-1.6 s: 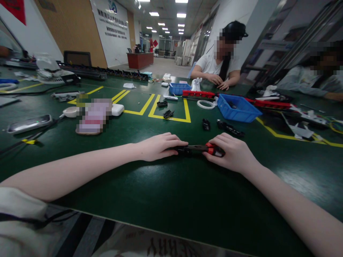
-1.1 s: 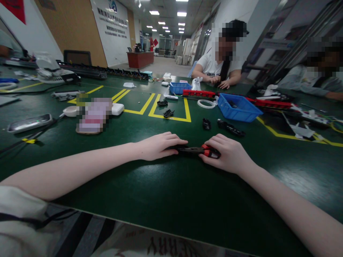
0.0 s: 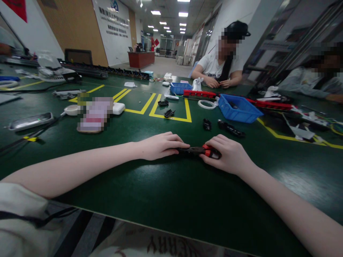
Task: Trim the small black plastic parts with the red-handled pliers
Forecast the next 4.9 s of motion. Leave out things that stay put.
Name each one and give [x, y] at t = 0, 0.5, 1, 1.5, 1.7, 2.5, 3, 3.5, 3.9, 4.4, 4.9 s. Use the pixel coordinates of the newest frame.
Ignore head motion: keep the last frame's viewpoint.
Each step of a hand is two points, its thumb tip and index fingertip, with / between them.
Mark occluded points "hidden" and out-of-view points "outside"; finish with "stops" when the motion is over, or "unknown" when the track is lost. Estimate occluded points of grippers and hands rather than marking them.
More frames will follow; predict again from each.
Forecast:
left hand: [177, 152]/[190, 147] [177, 152]/[189, 148] [177, 152]/[189, 146] [177, 152]/[188, 146] [177, 153]/[188, 147] [177, 153]/[188, 148] [177, 153]/[188, 148] [178, 153]/[188, 148] [177, 153]/[185, 152] stops
right hand: [202, 155]/[206, 149] [200, 155]/[204, 150] [201, 155]/[206, 149] [203, 154]/[208, 148] [203, 154]/[208, 148] [202, 157]/[207, 151] [202, 157]/[207, 150] [205, 153]/[206, 144] [206, 151]/[207, 141] [206, 152]/[208, 145] [204, 153]/[208, 147]

